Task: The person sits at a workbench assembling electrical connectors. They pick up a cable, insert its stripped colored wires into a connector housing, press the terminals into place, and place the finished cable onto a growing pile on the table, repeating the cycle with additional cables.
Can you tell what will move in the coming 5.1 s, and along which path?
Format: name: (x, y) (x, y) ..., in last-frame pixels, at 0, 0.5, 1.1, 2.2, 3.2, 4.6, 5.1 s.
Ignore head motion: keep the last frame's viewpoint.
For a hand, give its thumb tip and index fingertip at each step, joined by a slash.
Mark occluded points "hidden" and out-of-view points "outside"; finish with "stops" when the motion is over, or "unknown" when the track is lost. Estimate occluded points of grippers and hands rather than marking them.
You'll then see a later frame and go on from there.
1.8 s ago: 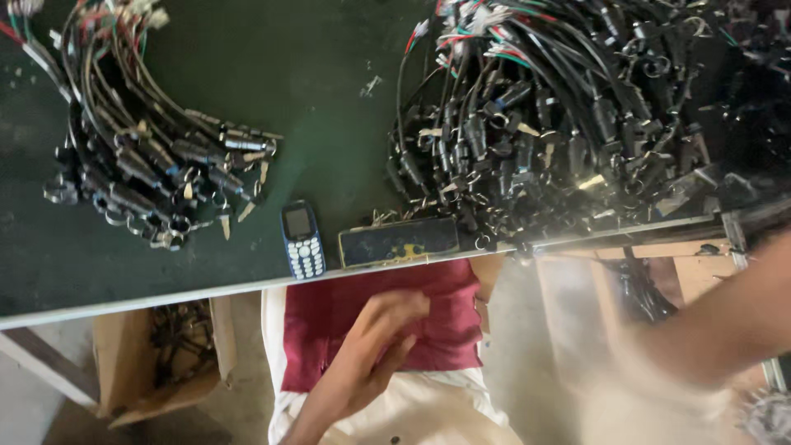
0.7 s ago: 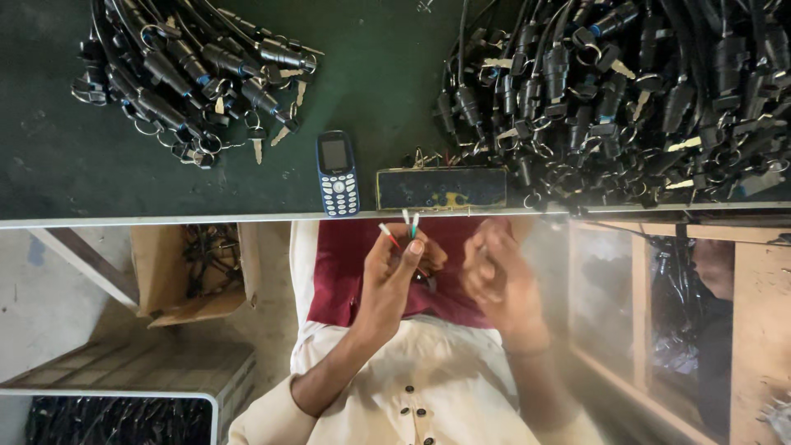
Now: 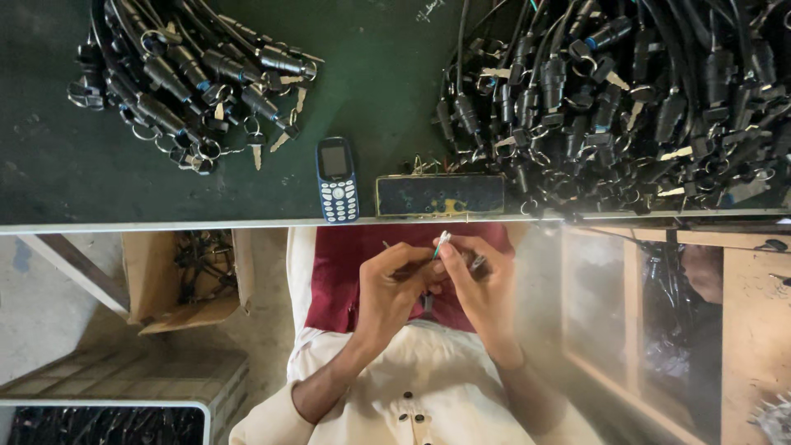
left hand: (439, 265)/(440, 257) (436, 261)/(441, 254) (436, 256)/(448, 263) (436, 264)/(437, 268) (434, 276)/(437, 276) (439, 235)/(434, 253) (442, 236)/(438, 251)
right hand: (448, 247)/(443, 240) (455, 243)/(437, 243) (451, 244)/(442, 243) (439, 250)/(428, 252) (448, 257)/(446, 255) (470, 247)/(461, 262) (461, 249)/(457, 266)

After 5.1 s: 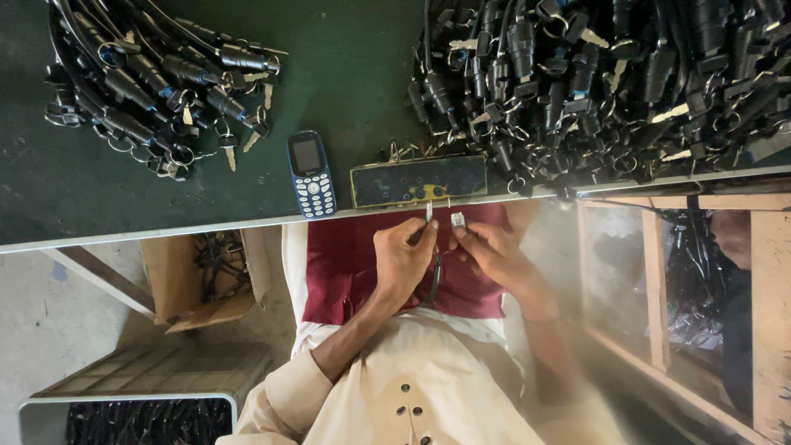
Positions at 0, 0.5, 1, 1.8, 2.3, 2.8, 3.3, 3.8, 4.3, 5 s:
left hand: (435, 221)/(433, 236) (434, 225)/(430, 238) (432, 217)/(433, 225) (435, 216)/(438, 221) (435, 217)/(437, 223) (436, 217)/(438, 222) (436, 217)/(438, 223) (425, 214)/(424, 219) (417, 224)/(415, 236) (423, 226)/(418, 234)
right hand: (458, 233)/(456, 250) (452, 237)/(447, 252) (451, 219)/(440, 228) (454, 223)/(444, 238) (456, 225)/(446, 238) (456, 218)/(447, 230) (450, 225)/(442, 241) (443, 218)/(438, 225) (436, 215)/(430, 216) (435, 218)/(427, 226)

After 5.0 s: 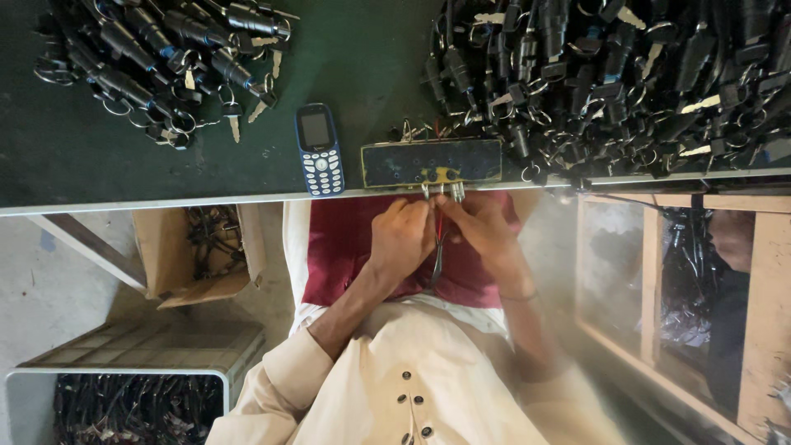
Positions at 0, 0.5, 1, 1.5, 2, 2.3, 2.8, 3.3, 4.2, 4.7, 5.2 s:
black ignition switch cable with keys: (438, 260) (425, 258) (427, 257) (426, 257) (431, 254) (430, 246) (449, 236) (422, 236) (437, 243) (410, 242) (433, 291)
left hand: (430, 210)/(424, 219) (409, 199)/(407, 208) (412, 204)/(404, 218) (413, 201)/(404, 217) (418, 192)/(423, 207) (421, 185)/(428, 198) (395, 243)/(397, 238) (456, 270)/(465, 254) (469, 263)/(461, 233) (469, 264)/(470, 228) (417, 273)/(438, 248)
right hand: (442, 203)/(433, 211) (428, 209)/(429, 210) (429, 203)/(427, 202) (431, 198)/(427, 198) (429, 253)/(417, 246) (417, 251)/(402, 237) (494, 244)/(487, 236) (504, 275)/(498, 259) (532, 228)/(532, 218) (499, 236)/(505, 222) (696, 205)/(691, 188)

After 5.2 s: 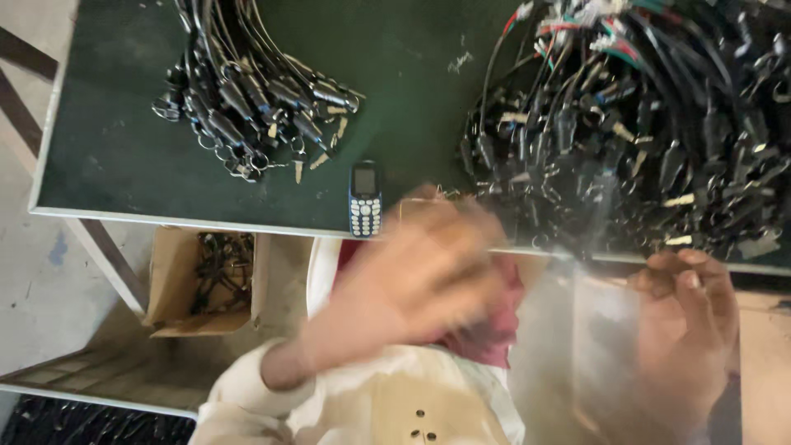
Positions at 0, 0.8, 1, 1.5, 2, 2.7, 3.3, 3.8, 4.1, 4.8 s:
black ignition switch cable with keys: hidden hidden hidden hidden outside (447, 267) (447, 280) (455, 310) stops
left hand: (450, 308)/(471, 288) (413, 281)/(425, 275) (425, 320)/(435, 310) (450, 346)/(464, 334) (441, 320)/(460, 300) (453, 265)/(461, 261) (452, 272)/(463, 277) (458, 298)/(463, 298) (452, 297)/(459, 295) (452, 301)/(456, 301)
right hand: (678, 286)/(673, 272) (677, 97)/(672, 98) (697, 49)/(716, 46) unknown

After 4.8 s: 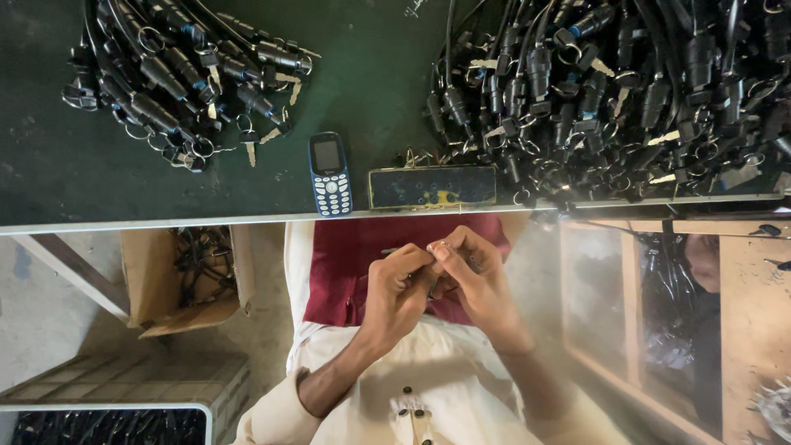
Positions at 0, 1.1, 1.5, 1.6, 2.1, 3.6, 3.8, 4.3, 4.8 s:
left hand: (435, 268)/(439, 268) (441, 264)/(444, 259) (435, 246)/(437, 257) (436, 240)/(435, 251) (435, 233)/(433, 241) (427, 227)/(422, 234) (426, 229)/(424, 237) (427, 228)/(422, 238) (415, 227)/(408, 241)
right hand: (442, 249)/(439, 256) (468, 248)/(449, 229) (487, 260)/(481, 243) (480, 257)/(478, 231) (492, 237)/(473, 241) (442, 225)/(433, 232) stops

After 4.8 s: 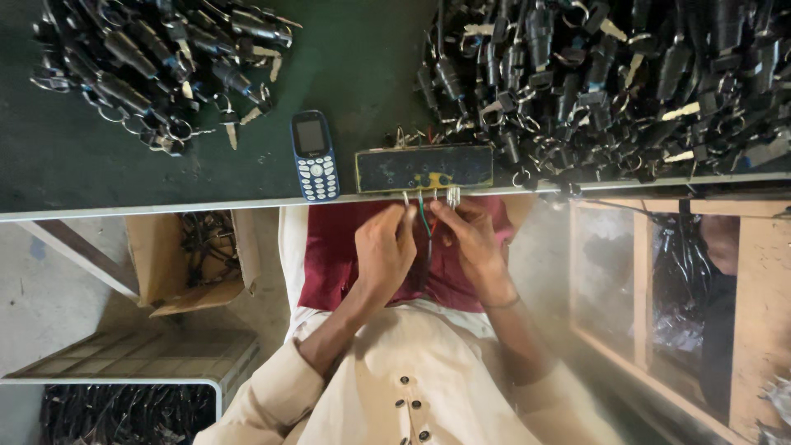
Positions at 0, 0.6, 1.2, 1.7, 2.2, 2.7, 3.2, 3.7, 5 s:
left hand: (412, 209)/(405, 223) (407, 208)/(401, 222) (402, 200)/(405, 213) (383, 206)/(390, 210) (461, 283)/(481, 250) (490, 273)/(493, 233) (462, 273)/(465, 240) (442, 270)/(459, 241) (474, 367)/(502, 346)
right hand: (439, 207)/(434, 208) (442, 208)/(434, 208) (400, 257)/(388, 248) (480, 269)/(479, 265) (512, 282)/(500, 257) (652, 251)/(670, 221) (529, 251)/(506, 211) (504, 242)/(452, 220) (579, 371)/(531, 345)

